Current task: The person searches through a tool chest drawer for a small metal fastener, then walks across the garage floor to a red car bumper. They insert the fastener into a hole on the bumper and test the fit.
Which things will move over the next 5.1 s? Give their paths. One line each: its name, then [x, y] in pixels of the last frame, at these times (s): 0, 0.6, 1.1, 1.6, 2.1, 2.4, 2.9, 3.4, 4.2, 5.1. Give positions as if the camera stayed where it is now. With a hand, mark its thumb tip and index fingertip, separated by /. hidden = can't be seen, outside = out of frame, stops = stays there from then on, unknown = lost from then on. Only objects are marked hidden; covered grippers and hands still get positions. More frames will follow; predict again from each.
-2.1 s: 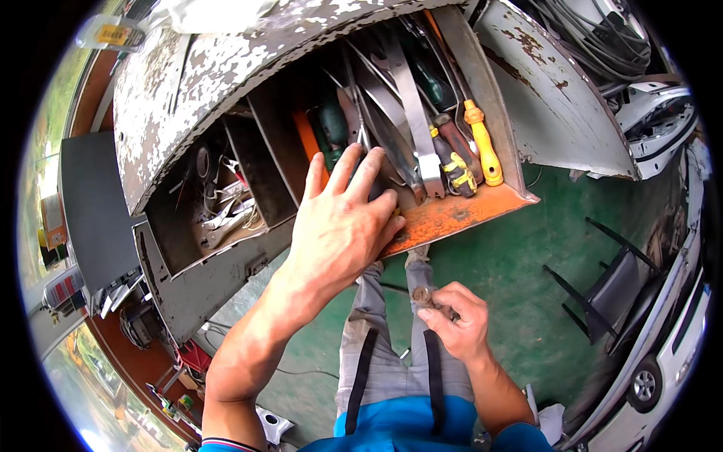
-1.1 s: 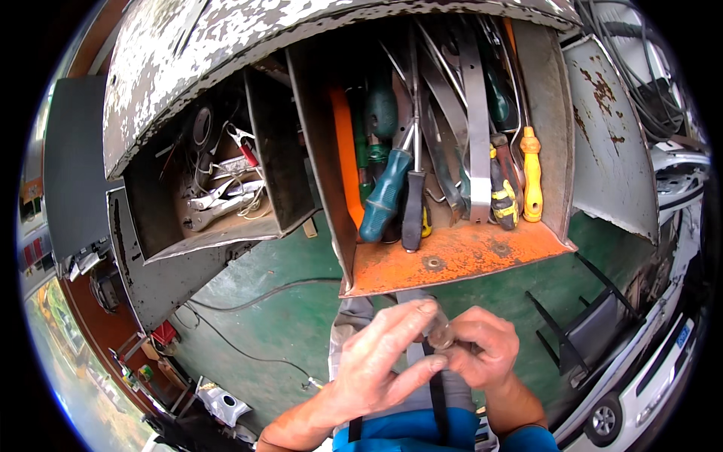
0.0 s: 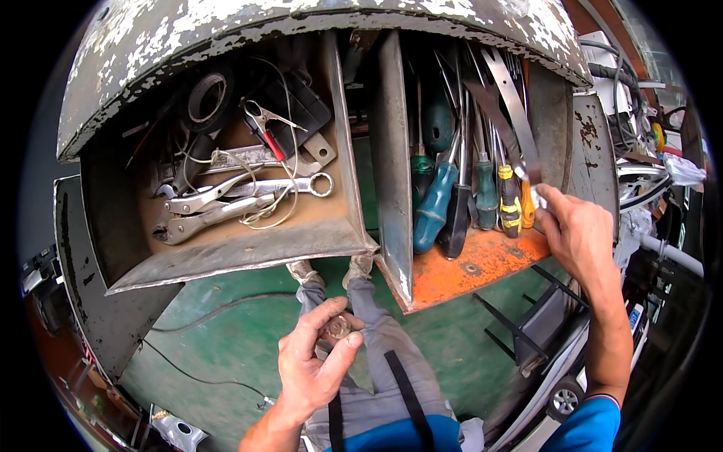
small rusty metal fastener: [337, 328] [414, 330] [427, 325] [391, 365] [359, 396] [351, 380] [340, 382] [381, 376] [401, 360] [473, 324]
gray metal drawer of wrenches: [232, 169] [232, 169] [195, 193] [204, 222] [225, 250] [236, 236] [238, 229] [226, 255] [269, 228] [269, 228]
flat steel pry bar with forked tip: [515, 113] [512, 138] stops
left hand: [360, 339]/[345, 306] [426, 354]/[410, 304] [228, 285]/[216, 259] [249, 330]/[232, 303] [283, 383]/[273, 366] [283, 366]/[274, 345] [284, 358]/[275, 340] [281, 351]/[267, 339] [306, 391]/[313, 372] [457, 273]/[473, 222]
right hand: [550, 212]/[550, 196] [422, 350]/[431, 321] [397, 347]/[420, 326] [367, 384]/[383, 366] [357, 399]/[353, 386] [351, 387]/[349, 373] [336, 388]/[336, 376] [378, 387]/[380, 375] [392, 372]/[401, 361] [464, 335]/[477, 326]

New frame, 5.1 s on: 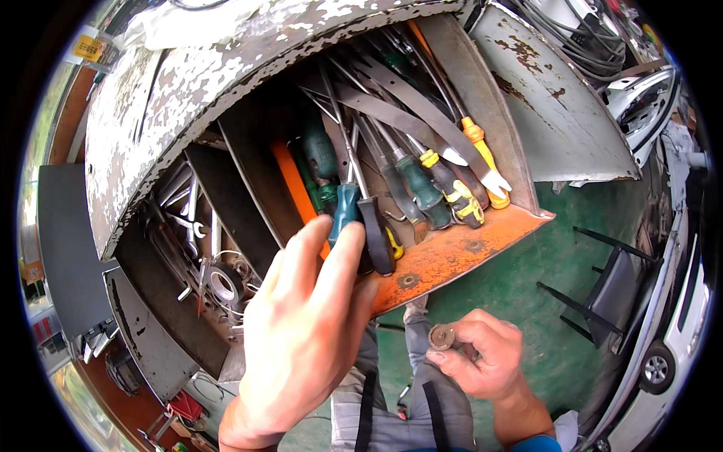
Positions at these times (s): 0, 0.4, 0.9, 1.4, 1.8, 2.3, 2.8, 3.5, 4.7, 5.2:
small rusty metal fastener: [442, 337] [466, 337] [289, 366] hidden hidden hidden hidden hidden hidden hidden
dark green fat-handled screwdriver: [320, 150] [320, 150] [320, 150] [320, 150] [339, 106] [429, 109] [339, 173] [339, 173] [333, 168] [350, 124]
black-handled screwdriver: [376, 235] [400, 214] [414, 222] stops
left hand: [366, 289]/[353, 236] [405, 245]/[388, 185] [225, 374]/[217, 355] [377, 400]/[376, 390] [385, 378]/[378, 373] [390, 370]/[382, 368] [388, 368]/[381, 365] [389, 362]/[382, 360] [385, 358]/[378, 352] [383, 357]/[379, 348]
right hand: [432, 350]/[447, 339] [456, 352]/[470, 339] [306, 387]/[323, 375] [340, 190]/[321, 157] [379, 133]/[366, 116] [446, 147]/[437, 116] [431, 148]/[423, 104] [451, 136]/[450, 103] [385, 214]/[358, 201] [407, 221]/[371, 190]

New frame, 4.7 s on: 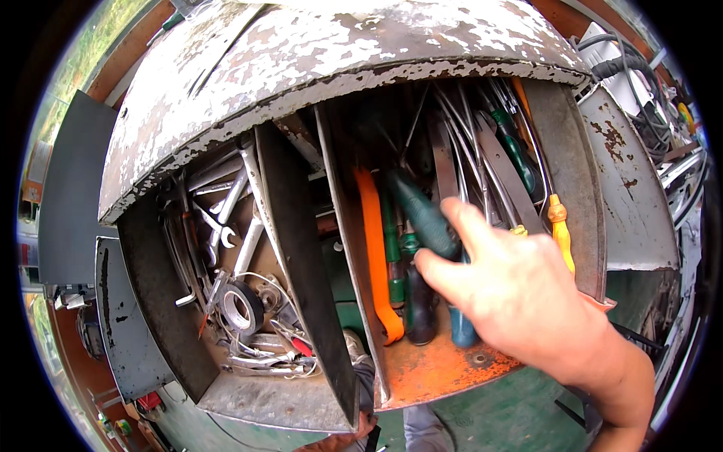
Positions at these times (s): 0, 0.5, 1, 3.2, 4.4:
gray metal drawer of wrenches: [243, 299] [243, 299] [243, 299] [193, 251] [190, 222]
orange-lined metal drawer of screwdrivers: [463, 237] [463, 237] [463, 237] [447, 127] [453, 128]
dark green fat-handled screwdriver: [425, 215] [455, 170] [455, 170] hidden hidden
left hand: [379, 419]/[372, 411] [378, 418]/[375, 407] [373, 417]/[369, 407] [201, 305]/[263, 276] [312, 432]/[311, 420]
right hand: [470, 280]/[443, 259] [492, 292]/[463, 250] [487, 338]/[472, 280] [482, 124]/[440, 158] [456, 399]/[452, 385]

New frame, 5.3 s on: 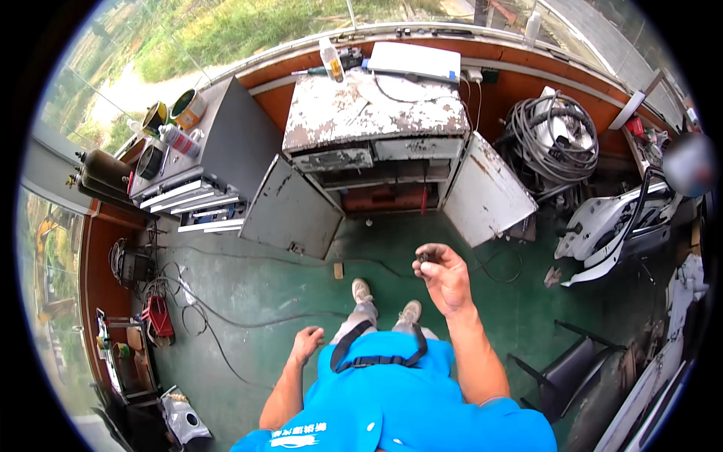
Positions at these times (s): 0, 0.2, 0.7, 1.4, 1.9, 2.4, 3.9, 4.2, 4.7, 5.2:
small rusty metal fastener: [426, 257] [411, 266] [411, 267] [400, 275] [412, 269] [407, 247] hidden hidden hidden [365, 189]
gray metal drawer of wrenches: [333, 159] [333, 159] [333, 159] [333, 159] [333, 159] [333, 159] [323, 178] stops
left hand: [320, 332]/[320, 331] [318, 338]/[317, 338] [322, 339]/[321, 339] [320, 336]/[319, 336] [322, 322]/[321, 323] [331, 184]/[334, 187] [327, 215]/[331, 213] [330, 220]/[337, 219] [330, 221]/[336, 221] [326, 234]/[333, 234]
right hand: [427, 266]/[427, 251] [420, 273]/[416, 257] [422, 270]/[409, 256] [409, 282]/[406, 265] [419, 274]/[410, 260] [411, 252]/[408, 241] [355, 185]/[357, 186] [357, 187]/[359, 188] [359, 190]/[362, 190] [364, 184]/[364, 188]

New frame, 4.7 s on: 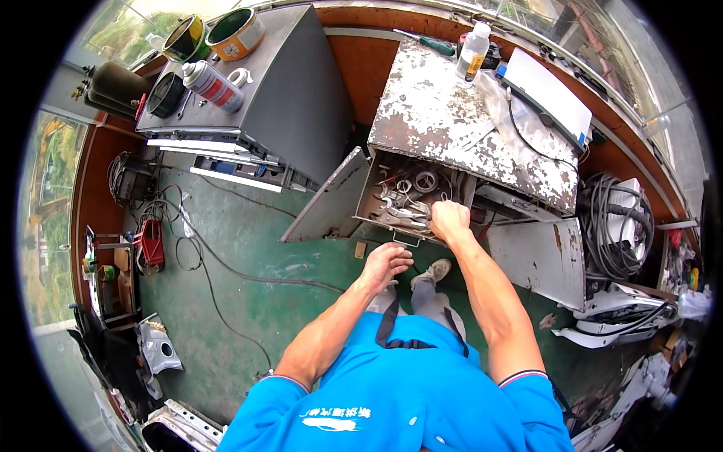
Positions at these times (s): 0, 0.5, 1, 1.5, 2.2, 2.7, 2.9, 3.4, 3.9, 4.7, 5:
small rusty metal fastener: hidden [467, 254] [467, 277] [493, 290] [498, 284] [487, 287] [475, 279] [439, 272] [420, 290] hidden hidden
gray metal drawer of wrenches: [410, 199] [410, 199] [416, 202] [408, 201] [415, 172] [423, 162] stops
left hand: [399, 249]/[403, 247] [387, 259]/[392, 257] [410, 243]/[412, 243] [424, 235]/[430, 237] [446, 172]/[454, 176] [469, 248]/[478, 234] [463, 273]/[476, 252] [437, 270]/[440, 258] [424, 279]/[427, 274] [346, 309]/[346, 307] [359, 309]/[358, 307]
right hand: [438, 218]/[440, 217] [471, 251]/[465, 248] [472, 271]/[466, 268] [500, 284]/[496, 283] [509, 277]/[501, 280] [494, 287]/[488, 287] [484, 273]/[478, 273] [452, 274]/[447, 275] [443, 309]/[442, 297] [401, 401]/[401, 402] [403, 402]/[407, 400]

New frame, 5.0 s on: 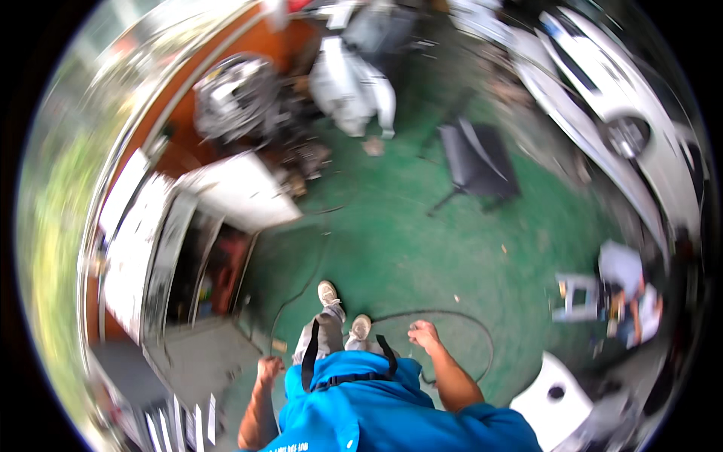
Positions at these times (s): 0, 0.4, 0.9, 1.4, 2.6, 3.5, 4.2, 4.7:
left hand: [282, 367]/[282, 367] [311, 305]/[309, 308] [404, 202]/[401, 202] [487, 220]/[485, 221] [600, 201]/[600, 203] [614, 186]/[613, 187] [632, 197]/[631, 195] [645, 210]/[643, 209]
right hand: [409, 333]/[410, 328] [450, 352]/[452, 350] [425, 360]/[426, 361] [542, 304]/[541, 304] [580, 275]/[578, 276] [623, 256]/[620, 257] [636, 252]/[635, 253] [633, 258]/[633, 258]

